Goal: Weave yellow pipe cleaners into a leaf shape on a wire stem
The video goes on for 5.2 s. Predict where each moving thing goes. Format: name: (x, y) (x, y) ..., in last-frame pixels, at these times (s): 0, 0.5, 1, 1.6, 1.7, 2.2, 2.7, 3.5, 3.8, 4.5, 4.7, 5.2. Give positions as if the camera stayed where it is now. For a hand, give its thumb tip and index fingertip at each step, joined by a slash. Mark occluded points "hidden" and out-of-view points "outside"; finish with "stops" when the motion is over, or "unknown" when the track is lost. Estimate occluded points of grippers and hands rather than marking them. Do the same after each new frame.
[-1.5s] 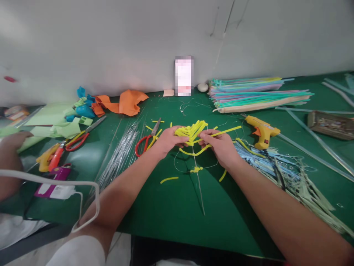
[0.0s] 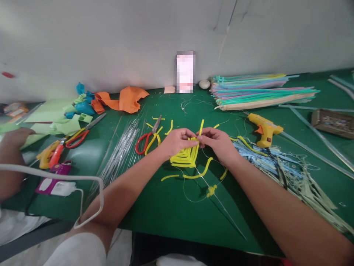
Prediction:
left hand: (199, 144)/(195, 140) (202, 146)/(198, 142) (203, 147)/(197, 143) (204, 144)/(199, 141) (203, 142)/(199, 140) (199, 135)/(194, 133) (201, 138)/(197, 133) (197, 137)/(198, 138) (198, 139)/(199, 140) (197, 136)/(197, 138) stops
right hand: (197, 138)/(198, 136) (197, 137)/(202, 137) (198, 134)/(203, 141) (198, 136)/(198, 139) (198, 135)/(197, 138) (194, 146)/(196, 146) (194, 143)/(197, 145) (206, 132)/(206, 141) (198, 144)/(200, 145) stops

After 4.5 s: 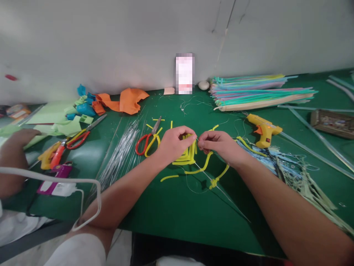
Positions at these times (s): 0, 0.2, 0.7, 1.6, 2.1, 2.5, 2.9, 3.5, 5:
yellow pipe cleaner leaf on wire stem: (188, 154) (187, 155) (186, 156) (187, 151) (205, 122) (199, 123) (194, 123) (195, 128) (209, 153)
left hand: (196, 137)/(196, 139) (196, 138)/(195, 140) (196, 137)/(195, 140) (200, 140)/(196, 139) (193, 129)/(188, 119) (195, 128)/(196, 126) (185, 131)/(189, 124) (193, 130)/(190, 131) (200, 144)/(195, 149)
right hand: (198, 143)/(199, 145) (198, 144)/(199, 146) (197, 145)/(198, 146) (198, 141)/(201, 143) (219, 122)/(216, 121) (199, 150)/(188, 141) (220, 122)/(222, 117) (204, 131)/(203, 133) (200, 137)/(201, 137)

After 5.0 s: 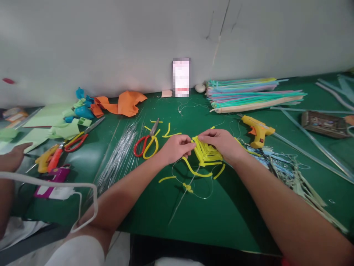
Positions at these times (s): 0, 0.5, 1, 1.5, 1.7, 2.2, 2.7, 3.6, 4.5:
yellow pipe cleaner leaf on wire stem: (206, 154) (205, 154) (203, 154) (194, 136) (194, 137) (190, 146) stops
left hand: (197, 145)/(191, 150) (194, 141)/(192, 144) (196, 142)/(192, 144) (187, 131)/(183, 133) (188, 134)/(184, 134) (181, 131)/(181, 125) (210, 106)/(212, 106) (215, 106)/(218, 106) (214, 105)/(218, 105)
right hand: (197, 138)/(198, 139) (197, 138)/(197, 138) (195, 137)/(194, 137) (198, 134)/(199, 138) (197, 134)/(198, 138) (195, 141)/(198, 133) (215, 118)/(220, 106) (226, 115)/(227, 104) (226, 115)/(228, 108)

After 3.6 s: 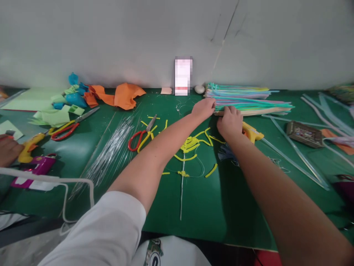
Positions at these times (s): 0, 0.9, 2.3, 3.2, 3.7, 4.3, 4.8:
long yellow pipe cleaner: hidden hidden (198, 100) (167, 70) (186, 124) (146, 122) (143, 109)
bundle of teal and pastel pipe cleaners: (252, 108) (252, 108) (251, 111) (233, 108) stops
left hand: (213, 108)/(215, 108) (212, 106)/(216, 108) (170, 88)/(168, 88) (121, 95)/(123, 100) (148, 108)/(148, 113) (170, 125)/(177, 133) (165, 123)/(172, 134)
right hand: (222, 117)/(224, 108) (222, 118)/(224, 111) (218, 114)/(226, 112) (206, 108)/(204, 105) (208, 134)/(200, 127) (196, 142)/(194, 136) (198, 141)/(199, 141)

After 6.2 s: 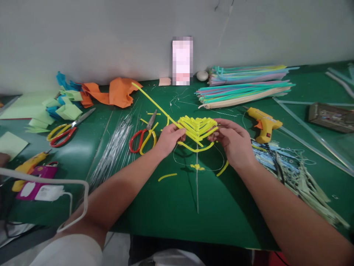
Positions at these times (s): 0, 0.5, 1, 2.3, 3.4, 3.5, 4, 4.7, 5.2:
yellow pipe cleaner leaf on wire stem: (197, 131) (193, 132) (197, 137) (200, 139) (201, 141) (201, 140) (204, 136) (208, 137) (209, 139)
long yellow pipe cleaner: (165, 115) (165, 112) (174, 120) (182, 124) (181, 124) (182, 125) (162, 116) (170, 125) (183, 122)
left hand: (187, 130)/(185, 135) (183, 129)/(182, 134) (185, 132)/(185, 136) (193, 130)/(191, 141) (193, 131)/(188, 137) (192, 130)/(186, 138) (178, 124)/(178, 126) (175, 121)/(177, 131) (182, 130)/(180, 126)
right hand: (218, 128)/(214, 122) (221, 130)/(214, 117) (216, 141)/(205, 124) (208, 131)/(203, 126) (207, 133)/(202, 129) (207, 132)/(203, 128) (212, 129)/(208, 126) (215, 129)/(211, 126) (215, 129)/(212, 127)

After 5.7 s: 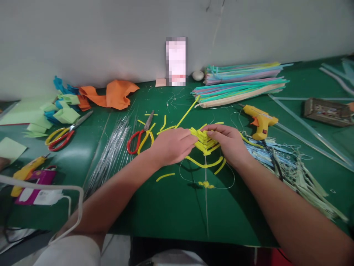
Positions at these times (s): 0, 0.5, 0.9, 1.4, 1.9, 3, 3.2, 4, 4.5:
yellow pipe cleaner leaf on wire stem: (205, 143) (199, 145) (208, 152) (208, 160) (208, 159) (207, 159) (205, 159) (206, 163) (206, 159)
left hand: (193, 145)/(193, 146) (180, 132)/(178, 132) (190, 136)/(188, 136) (192, 141)/(190, 139) (193, 140)/(192, 139) (195, 146)/(193, 146) (194, 144)/(193, 145) (195, 144)/(194, 145) (196, 140)/(193, 143)
right hand: (206, 132)/(202, 131) (203, 137)/(200, 135) (199, 136)/(195, 137) (200, 143)/(192, 144) (195, 141)/(195, 147) (199, 139)/(199, 148) (197, 140)/(198, 147) (196, 147)/(200, 154) (194, 145)/(193, 152)

